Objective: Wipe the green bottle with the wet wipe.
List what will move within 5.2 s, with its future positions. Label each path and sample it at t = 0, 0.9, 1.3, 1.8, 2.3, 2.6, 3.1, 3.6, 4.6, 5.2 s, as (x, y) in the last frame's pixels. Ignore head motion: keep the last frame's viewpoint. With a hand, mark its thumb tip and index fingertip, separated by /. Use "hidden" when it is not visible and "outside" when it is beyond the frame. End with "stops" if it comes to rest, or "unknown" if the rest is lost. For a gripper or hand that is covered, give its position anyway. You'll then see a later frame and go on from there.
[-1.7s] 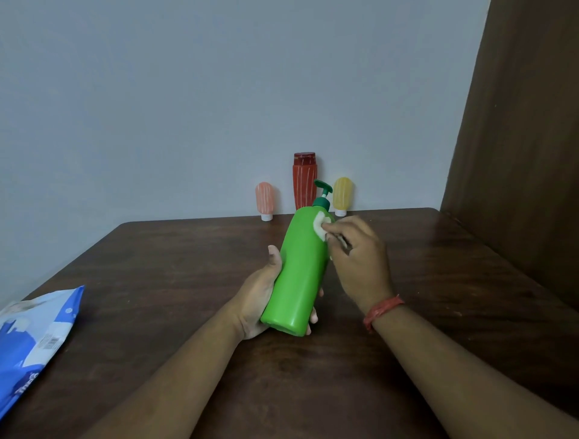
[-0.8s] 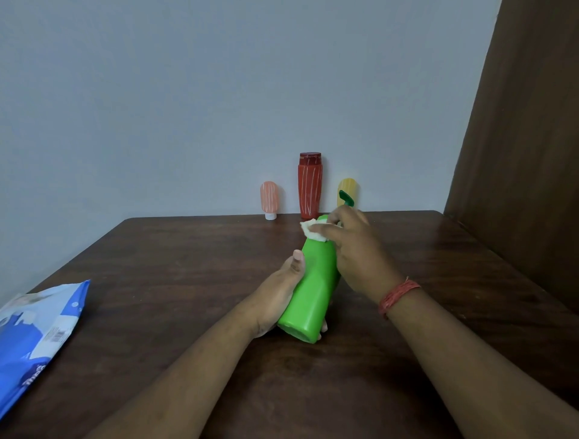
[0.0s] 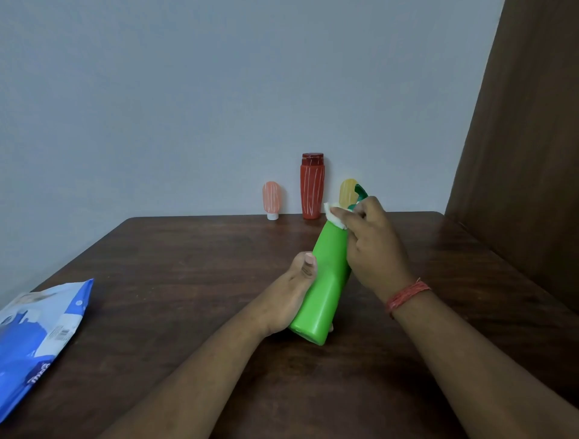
green pump bottle: (329, 272) (277, 244) (286, 245) (312, 261) (281, 244) (262, 245) (251, 244) (252, 246) (248, 238) (257, 217)
white wet wipe: (336, 216) (294, 253) (304, 243) (309, 229) (268, 287) (270, 271) (273, 262) (261, 276) (297, 266) (300, 273)
left hand: (312, 256)/(326, 264) (244, 236)/(293, 240) (250, 236)/(301, 244) (280, 237)/(319, 254) (237, 230)/(295, 251) (220, 233)/(285, 245) (215, 231)/(268, 240) (216, 235)/(272, 243) (232, 222)/(237, 231) (236, 218)/(265, 219)
right hand: (354, 227)/(333, 206) (296, 260)/(295, 255) (308, 252)/(305, 245) (320, 238)/(309, 227) (278, 295)/(267, 295) (287, 275)/(275, 275) (282, 268)/(275, 268) (272, 279)/(265, 283) (275, 278)/(289, 261) (293, 264)/(289, 258)

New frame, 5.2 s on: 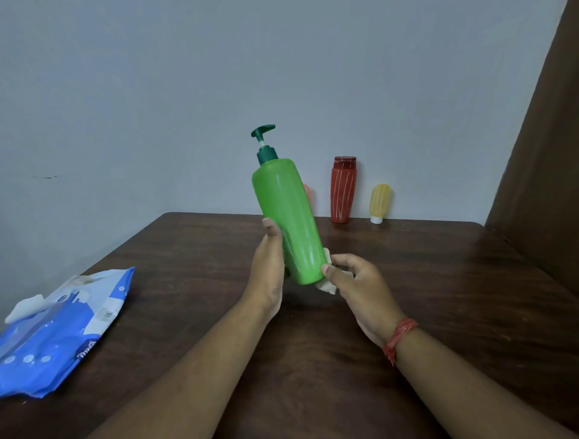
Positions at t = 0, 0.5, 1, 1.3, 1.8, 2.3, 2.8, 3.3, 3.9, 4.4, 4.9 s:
green pump bottle: (289, 218) (290, 228) (318, 248) (336, 256) (356, 261) (348, 258) (338, 256) (326, 260) (327, 264) (328, 262) (331, 258)
white wet wipe: (329, 276) (331, 284) (362, 233) (363, 209) (392, 196) (383, 214) (371, 223) (348, 239) (347, 227) (330, 240) (312, 264)
left hand: (269, 217)/(296, 221) (263, 225)/(307, 232) (299, 233)/(335, 258) (324, 240)/(352, 275) (347, 247)/(344, 267) (338, 243)/(344, 261) (327, 244)/(337, 262) (311, 240)/(349, 276) (312, 240)/(352, 281) (302, 236)/(352, 276) (290, 232)/(346, 255)
right hand: (322, 267)/(319, 261) (323, 271)/(320, 268) (365, 238)/(359, 219) (368, 235)/(361, 208) (404, 214)/(388, 185) (395, 235)/(386, 205) (375, 228)/(373, 221) (355, 247)/(350, 240) (359, 241)/(348, 225) (326, 252)/(330, 254) (327, 269)/(306, 259)

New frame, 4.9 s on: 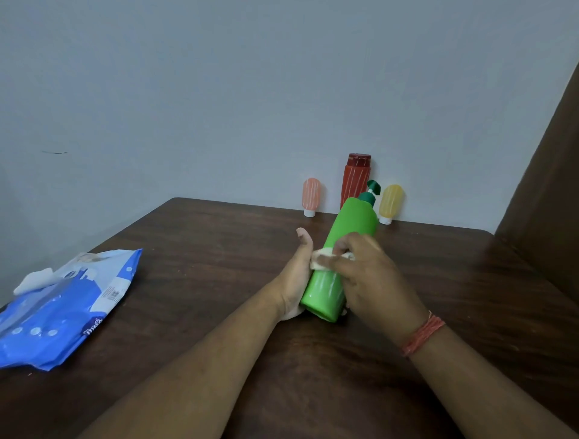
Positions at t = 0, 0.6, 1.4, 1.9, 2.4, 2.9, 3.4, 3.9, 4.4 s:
green pump bottle: (342, 254) (334, 251) (331, 251) (319, 246) (318, 245) (304, 232) (306, 233) (334, 246) (334, 251)
white wet wipe: (323, 259) (313, 277) (312, 274) (305, 286) (312, 272) (320, 263) (320, 260) (345, 244) (352, 236)
left hand: (303, 225)/(358, 253) (293, 224)/(343, 253) (296, 224)/(344, 258) (290, 222)/(340, 250) (288, 222)/(339, 249) (271, 223)/(321, 238) (274, 223)/(320, 236) (301, 228)/(338, 246) (306, 230)/(343, 251)
right hand: (338, 266)/(318, 254) (329, 278)/(308, 275) (323, 275)/(304, 272) (318, 283)/(300, 278) (324, 272)/(306, 264) (325, 271)/(319, 266) (329, 266)/(324, 263) (356, 251)/(348, 245) (361, 249)/(352, 237)

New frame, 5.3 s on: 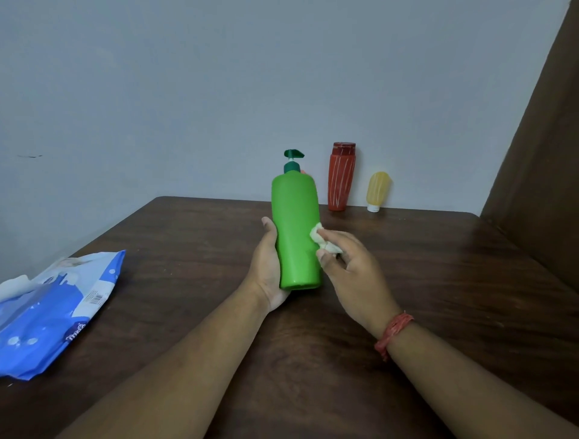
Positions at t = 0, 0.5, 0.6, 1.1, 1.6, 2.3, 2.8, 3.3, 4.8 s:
green pump bottle: (296, 227) (278, 227) (280, 228) (306, 230) (322, 239) (331, 245) (278, 224) (273, 228) (297, 234)
white wet wipe: (322, 239) (296, 254) (284, 265) (318, 245) (345, 230) (370, 213) (304, 248) (277, 268) (284, 253)
left hand: (263, 219)/(306, 228) (247, 220)/(300, 229) (249, 219)/(302, 232) (274, 218)/(319, 231) (294, 221)/(339, 247) (305, 225)/(348, 255) (250, 219)/(296, 225) (246, 216)/(296, 233) (254, 214)/(309, 239)
right hand: (319, 250)/(315, 230) (304, 267)/(293, 254) (294, 275)/(282, 265) (325, 249)/(320, 246) (350, 237)/(345, 233) (367, 217)/(366, 197) (308, 262)/(300, 242) (281, 291)/(272, 277) (301, 275)/(279, 263)

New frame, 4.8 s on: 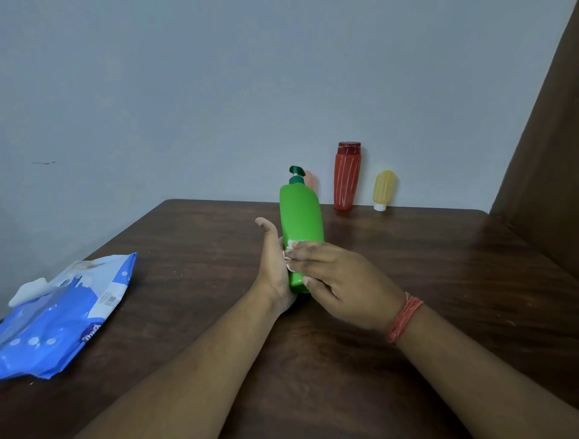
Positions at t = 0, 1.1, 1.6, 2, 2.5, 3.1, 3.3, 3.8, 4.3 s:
green pump bottle: (303, 234) (339, 247) (352, 257) (329, 244) (321, 237) (283, 223) (273, 227) (277, 230) (281, 223)
white wet wipe: (290, 253) (363, 204) (358, 195) (318, 234) (327, 226) (301, 244) (307, 252) (302, 249) (325, 246)
left hand: (260, 215)/(315, 239) (308, 222)/(360, 249) (326, 229)/(377, 268) (292, 223)/(343, 234) (286, 216)/(343, 235) (250, 214)/(298, 221) (241, 218)/(293, 221) (248, 217)/(293, 219) (247, 215)/(295, 218)
right hand: (307, 275)/(286, 264) (369, 214)/(362, 199) (358, 209)/(360, 190) (332, 251)/(319, 232) (337, 228)/(329, 220) (315, 259)/(300, 240) (312, 268)/(302, 248) (315, 248)/(310, 253) (327, 248)/(328, 251)

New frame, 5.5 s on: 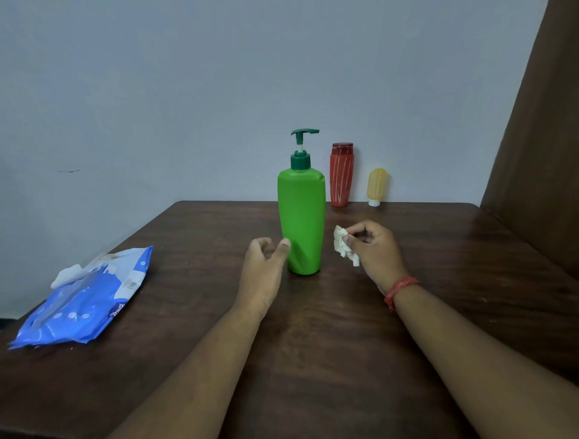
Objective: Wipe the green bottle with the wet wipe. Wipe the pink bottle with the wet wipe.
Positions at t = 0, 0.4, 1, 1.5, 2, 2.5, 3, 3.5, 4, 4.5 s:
green pump bottle: (302, 218) (301, 220) (275, 192) (270, 174) stops
white wet wipe: (345, 244) (353, 245) (352, 242) (342, 238) (342, 239) (342, 239) (343, 238) (345, 236) (348, 222) (314, 244)
small pink bottle: (302, 187) (302, 187) (302, 187) (302, 187) (302, 187) (302, 187) (303, 186) (319, 204) (323, 243) (326, 250)
left hand: (286, 241)/(276, 243) (322, 266)/(284, 257) (294, 230)/(258, 223) (285, 207)/(255, 199) (276, 206)/(252, 200) (297, 204)/(281, 205) (307, 202)/(292, 193) (320, 221)/(310, 214) (314, 260)/(311, 245) (326, 259)/(318, 256)
right hand: (345, 239)/(344, 236) (352, 236)/(354, 235) (354, 233)/(354, 231) (343, 229)/(343, 227) (342, 230)/(342, 228) (342, 231)/(341, 227) (344, 230)/(342, 228) (345, 228)/(345, 226) (353, 227)/(351, 224) (323, 255)/(319, 253)

